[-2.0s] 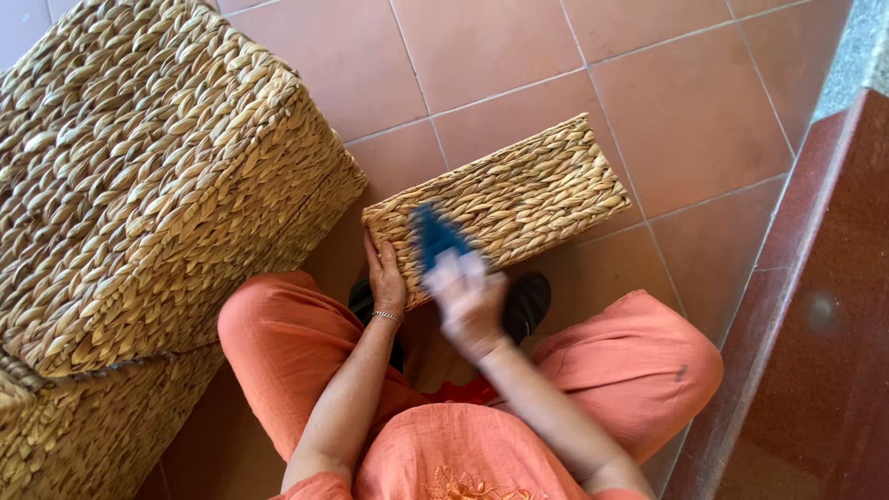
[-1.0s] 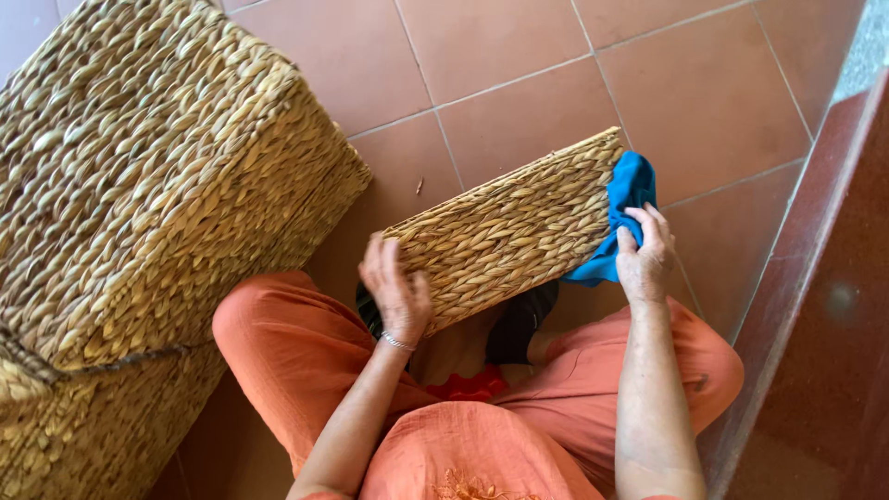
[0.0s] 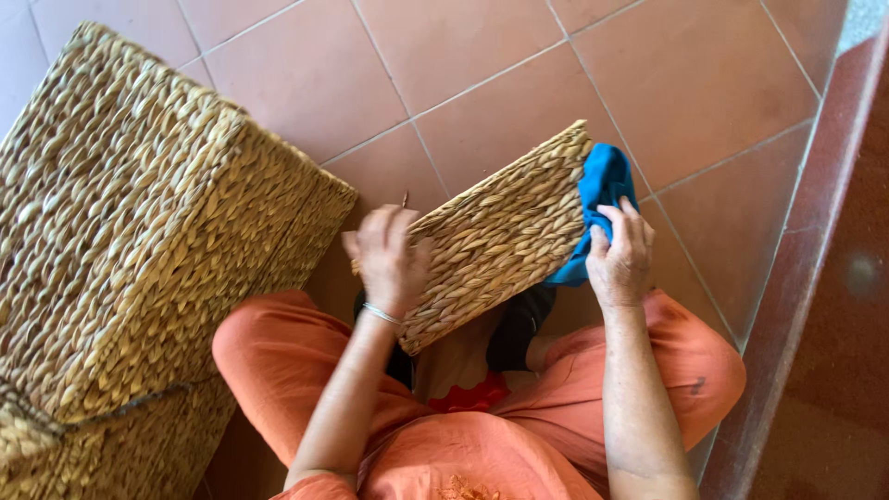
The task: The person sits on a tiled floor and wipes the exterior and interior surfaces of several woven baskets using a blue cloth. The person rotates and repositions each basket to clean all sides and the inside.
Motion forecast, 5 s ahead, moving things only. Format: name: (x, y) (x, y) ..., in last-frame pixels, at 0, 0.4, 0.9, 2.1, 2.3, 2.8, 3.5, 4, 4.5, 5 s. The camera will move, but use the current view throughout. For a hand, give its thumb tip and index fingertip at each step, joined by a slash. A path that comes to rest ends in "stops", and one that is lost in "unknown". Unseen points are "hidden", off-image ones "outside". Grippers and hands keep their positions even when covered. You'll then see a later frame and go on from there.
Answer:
small woven basket: (486, 239) (491, 231) (483, 218) (489, 217) (496, 209) (490, 215) (489, 212) (498, 254) (502, 240) (490, 245)
blue cloth: (600, 197) (442, 261) (636, 204) (534, 255) (431, 300) (564, 240) (369, 253) (389, 250) (384, 188) (537, 139)
left hand: (424, 244)/(412, 217) (400, 248)/(394, 257) (434, 237)/(409, 254) (410, 268)/(414, 271) (410, 268)/(411, 267) (392, 272)/(414, 268) (365, 283)/(407, 263) (359, 299)/(403, 277) (412, 299)/(401, 290) (411, 298)/(396, 289)
right hand: (596, 225)/(604, 207) (465, 295)/(451, 283) (654, 201)/(667, 184) (528, 266)/(534, 265) (446, 326)/(434, 315) (552, 266)/(546, 251) (377, 292)/(362, 270) (399, 283)/(380, 266) (394, 226)/(378, 209) (542, 157)/(524, 129)

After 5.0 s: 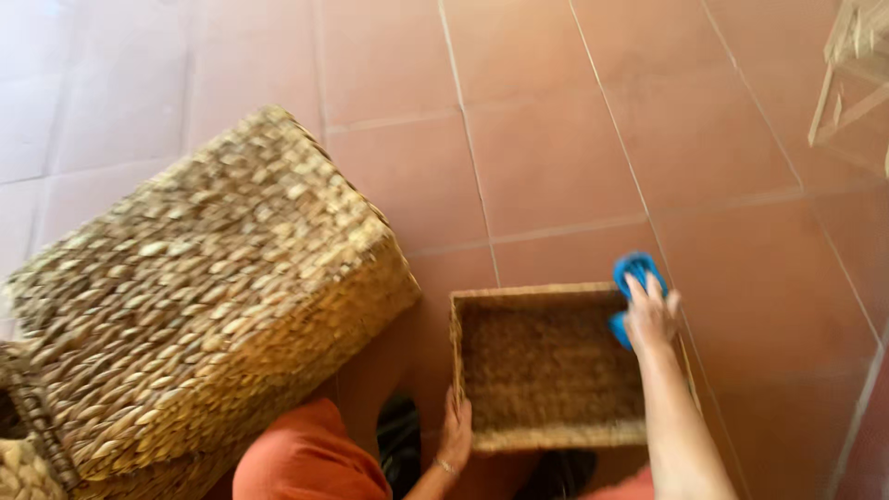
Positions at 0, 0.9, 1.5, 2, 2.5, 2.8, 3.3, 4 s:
small woven basket: (563, 368) (562, 368) (519, 378) (519, 378) (519, 378) (519, 378) (519, 378) (567, 356)
blue cloth: (635, 282) (637, 300) (579, 304) (517, 292) (639, 297) (571, 294) (440, 396) (668, 297)
left hand: (468, 396)/(451, 378) (482, 409)/(451, 375) (574, 463)/(588, 434) unknown
right hand: (636, 300)/(625, 270) (629, 311)/(629, 283) (585, 316)/(577, 291) (519, 304)/(503, 281) (615, 294)/(610, 270) (565, 285)/(558, 277) (454, 448)/(438, 429) (665, 326)/(661, 295)

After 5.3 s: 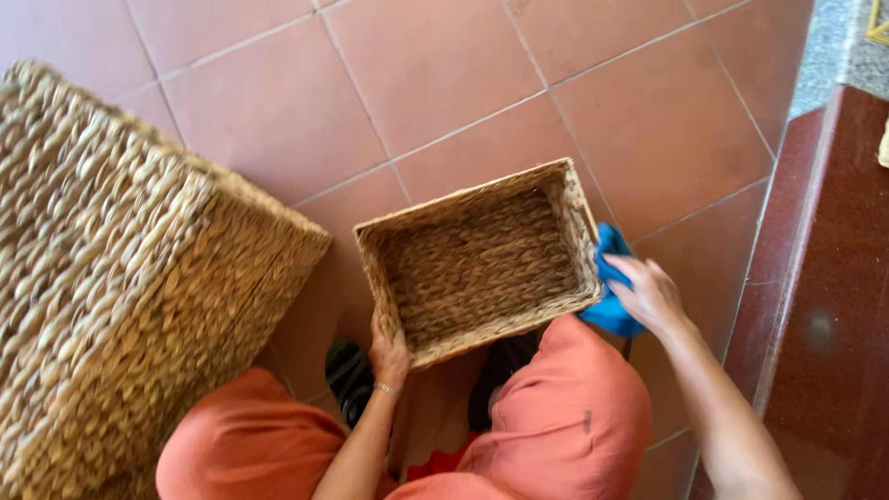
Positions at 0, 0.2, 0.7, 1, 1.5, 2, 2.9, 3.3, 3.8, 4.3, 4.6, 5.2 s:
small woven basket: (479, 264) (482, 264) (475, 258) (479, 239) (459, 254) (403, 264) (410, 262) (422, 278) (460, 344) (455, 371) (443, 368) (423, 365)
blue cloth: (611, 282) (580, 205) (582, 224) (589, 177) (467, 256) (373, 348) (380, 317) (386, 285) (383, 382) (403, 377) (388, 393) (375, 400)
left hand: (400, 330)/(376, 307) (397, 330)/(376, 307) (390, 312)/(369, 299) (394, 304)/(376, 295) (465, 341)/(455, 287) (346, 345)/(371, 327) (355, 342)/(383, 340) (358, 337)/(384, 329) (376, 413)/(392, 351) (362, 385)/(366, 363) (347, 397)/(351, 370) (332, 401)/(342, 376)
right hand: (611, 286)/(607, 259) (579, 203)/(575, 175) (582, 214)/(582, 196) (595, 170)/(595, 143) (491, 256)/(472, 223) (417, 392)/(368, 376) (412, 361)/(373, 351) (378, 342)/(368, 313) outside/(365, 432) (736, 381)/(739, 363) (666, 371)/(665, 358) (570, 387)/(563, 354)

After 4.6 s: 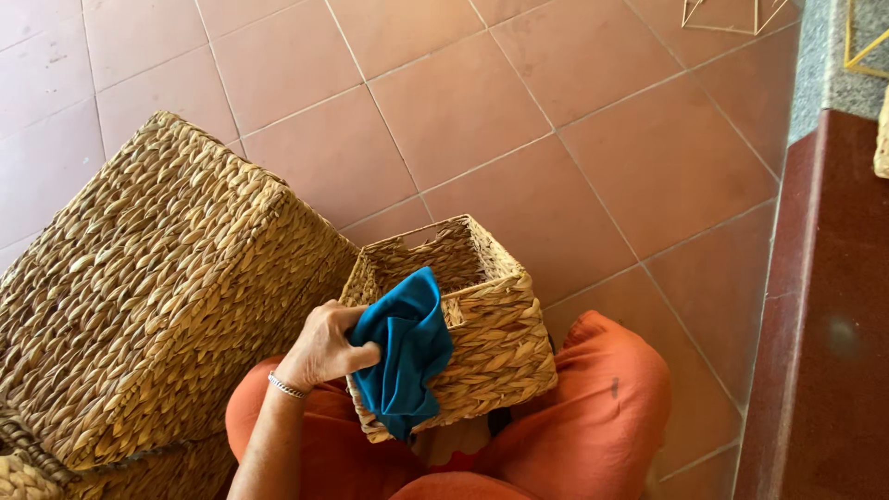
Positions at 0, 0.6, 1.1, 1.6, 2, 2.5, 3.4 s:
small woven basket: (451, 326) (435, 324) (428, 320) (424, 320) (426, 322) stops
black-handled scissors: hidden hidden (671, 314) (599, 315) (598, 320) (604, 320) (589, 323)
right hand: (677, 365)/(677, 356) (581, 378)/(575, 354) (640, 379)/(633, 314) (605, 371)/(606, 289) (615, 351)/(601, 300) (614, 373)/(608, 294) (606, 357)/(592, 291)

